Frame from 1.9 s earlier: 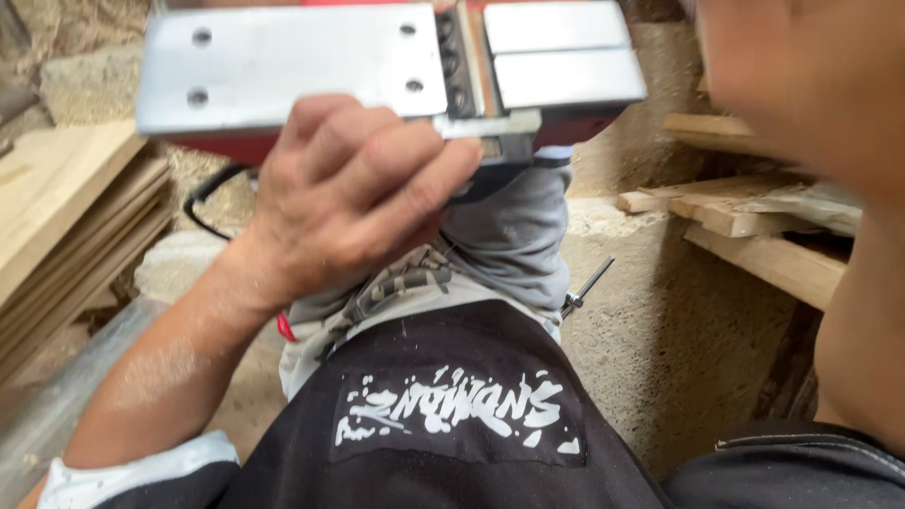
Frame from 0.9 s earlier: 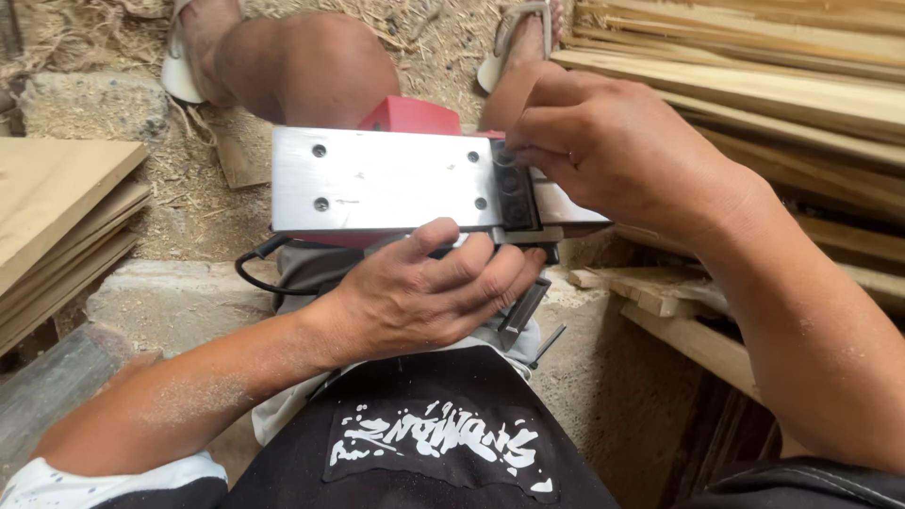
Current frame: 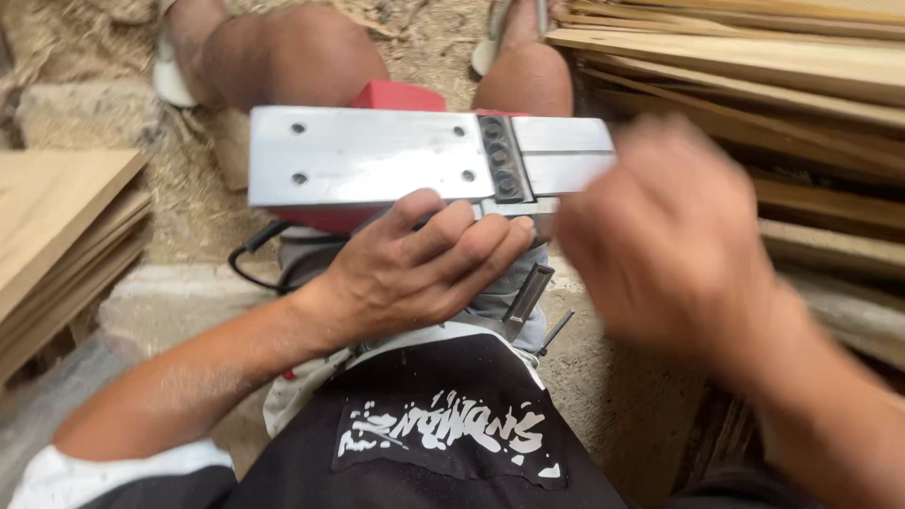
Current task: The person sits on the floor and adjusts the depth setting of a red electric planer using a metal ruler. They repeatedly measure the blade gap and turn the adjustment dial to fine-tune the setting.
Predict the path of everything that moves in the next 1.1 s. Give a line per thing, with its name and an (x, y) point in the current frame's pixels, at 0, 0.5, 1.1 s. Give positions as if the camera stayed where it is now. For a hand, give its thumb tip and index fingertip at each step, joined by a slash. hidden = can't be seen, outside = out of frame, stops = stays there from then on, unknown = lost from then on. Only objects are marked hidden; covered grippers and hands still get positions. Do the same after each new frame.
red electric planer: (424, 163) (455, 180) (449, 184)
metal try square ruler: (515, 314) (460, 316) (505, 135)
left hand: (493, 263)/(524, 223) (471, 262)/(513, 225) (464, 254)/(505, 214)
right hand: (511, 214)/(513, 207) (489, 351)/(479, 338) (626, 182)/(613, 157)

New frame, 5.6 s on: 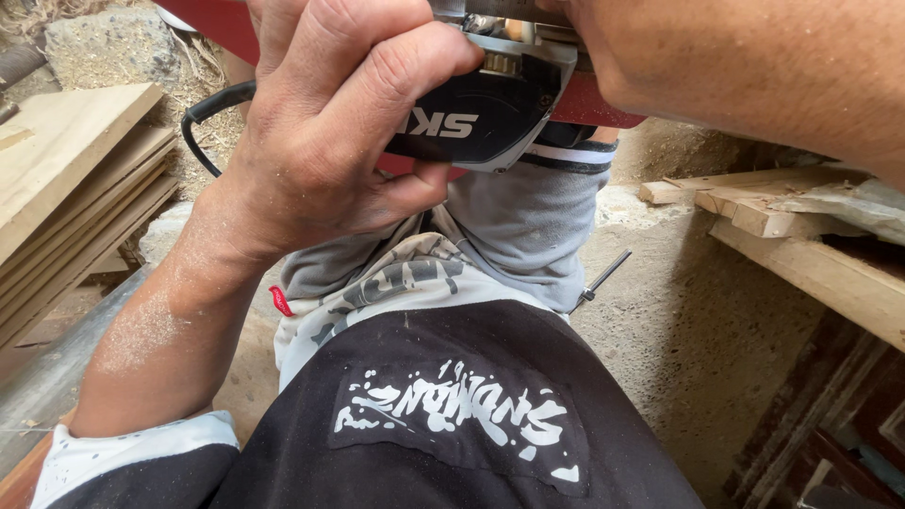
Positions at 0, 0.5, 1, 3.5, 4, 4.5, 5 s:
red electric planer: (438, 78) (437, 91) (442, 90) (443, 98) (409, 62) (357, 57) (350, 45)
metal try square ruler: hidden (520, 26) (525, 24) (514, 31) outside outside outside
left hand: (406, 144)/(436, 70) (401, 152)/(439, 87) (404, 151)/(440, 90) (407, 161)/(450, 95) (430, 174)/(455, 76) (451, 156)/outside (454, 161)/(475, 0)

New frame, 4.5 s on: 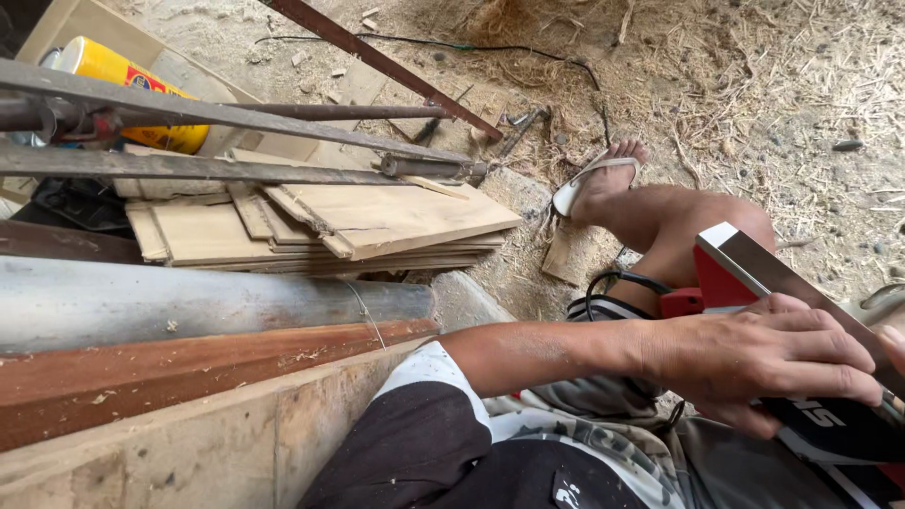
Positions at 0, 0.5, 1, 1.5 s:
red electric planer: (799, 368) (795, 359) (819, 387) (810, 386)
metal try square ruler: (834, 314) (823, 303) (886, 379) (875, 381)
left hand: (798, 444)/outside (792, 448)/outside (775, 441)/(877, 425) (770, 433)/(858, 425)
right hand: (840, 402)/(825, 320) (823, 380)/(790, 292) outside outside/(898, 377)

